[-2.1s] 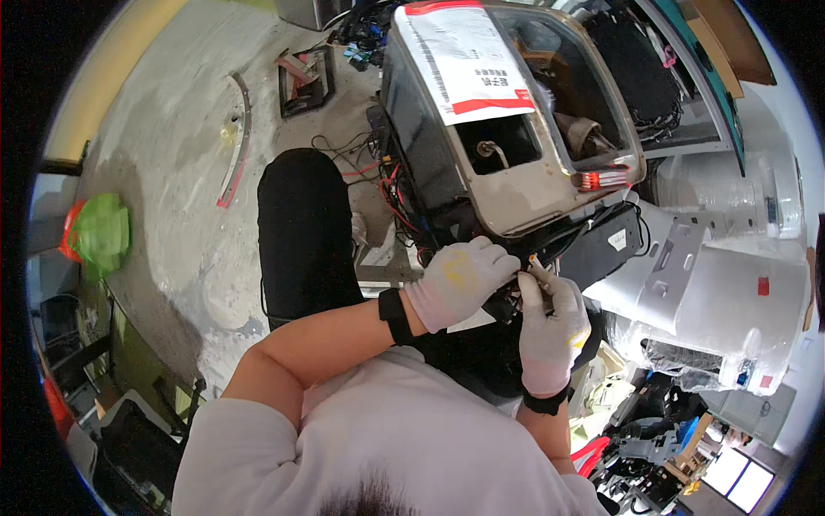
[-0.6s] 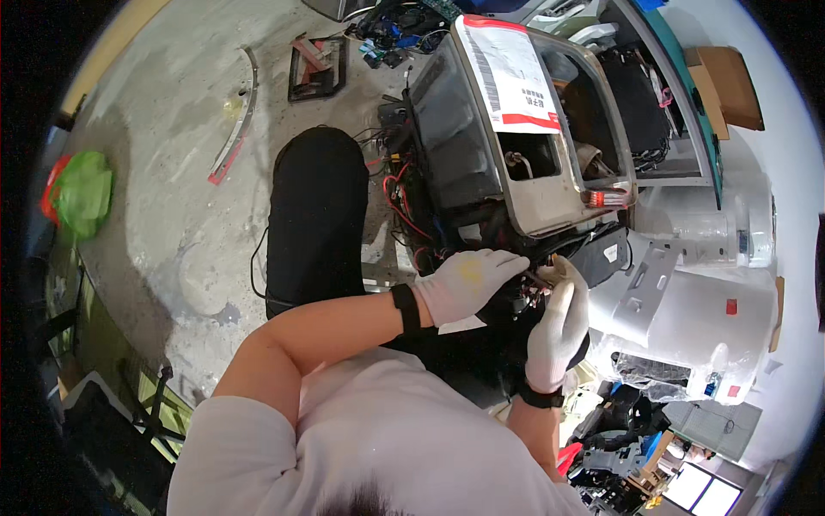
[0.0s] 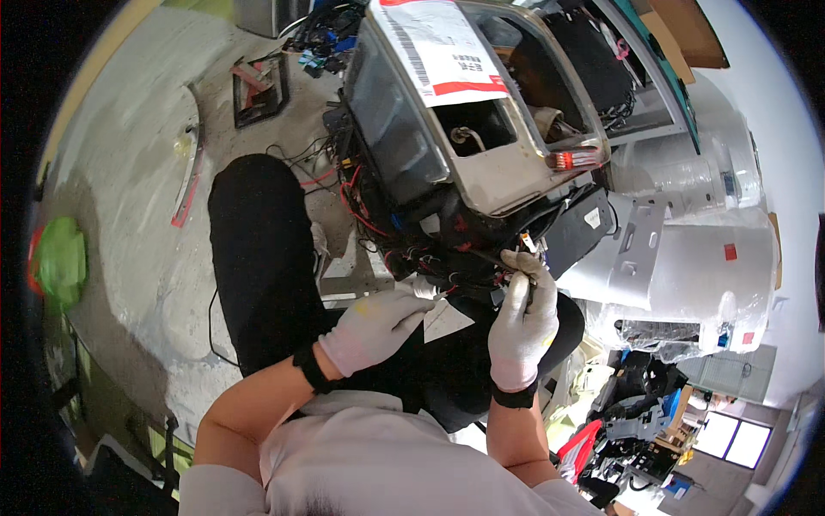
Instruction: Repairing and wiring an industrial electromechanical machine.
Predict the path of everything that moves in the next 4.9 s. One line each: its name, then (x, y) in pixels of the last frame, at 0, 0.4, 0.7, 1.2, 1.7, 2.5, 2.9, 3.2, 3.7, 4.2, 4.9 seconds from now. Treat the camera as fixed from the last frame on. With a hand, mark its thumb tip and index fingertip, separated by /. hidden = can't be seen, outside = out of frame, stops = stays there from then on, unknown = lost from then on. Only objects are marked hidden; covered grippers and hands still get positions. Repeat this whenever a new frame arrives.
long metal screwdriver: (499, 263) (499, 262) (501, 258) (501, 219) (499, 245) (501, 238) (497, 341) (404, 313) (404, 286) (376, 265) (385, 256)
left hand: (419, 318)/(427, 305) (406, 330)/(411, 319) (415, 334)/(420, 321) (421, 340)/(425, 327) (419, 335)/(425, 320) (415, 335)/(420, 321) (423, 342)/(429, 340) (405, 321)/(414, 337) (393, 298)/(401, 318) (366, 276)/(378, 293) (373, 267)/(385, 287)
right hand: (524, 276)/(522, 257) (520, 274)/(517, 261) (522, 266)/(522, 254) (516, 222)/(518, 216) (518, 243)/(518, 235) (522, 228)/(523, 225) (492, 374)/(498, 356) (416, 393)/(407, 379) (423, 379)/(423, 364) (413, 367)/(412, 351) (423, 356)/(422, 341)

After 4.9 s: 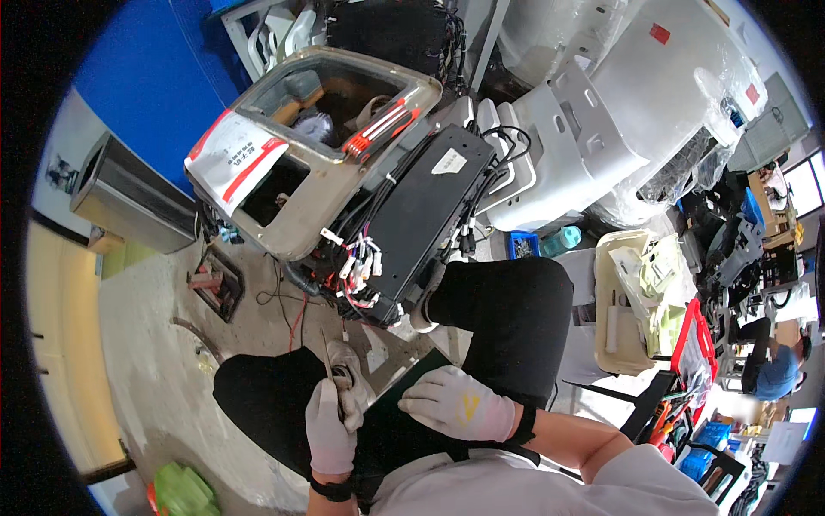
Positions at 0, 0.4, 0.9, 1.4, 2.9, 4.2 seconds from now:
long metal screwdriver: (329, 368) (329, 366) (339, 368) (346, 370) (359, 361) (330, 337)
left hand: (326, 382)/(347, 387) (328, 378)/(346, 381) (335, 374)/(354, 378) (341, 377)/(361, 381) (359, 368)/(374, 372) (343, 339)/(347, 343)
right hand: (418, 415)/(408, 405) (415, 411)/(405, 399) (418, 404)/(413, 394) (399, 413)/(393, 406) (377, 391)/(380, 388) (386, 307)/(389, 296)

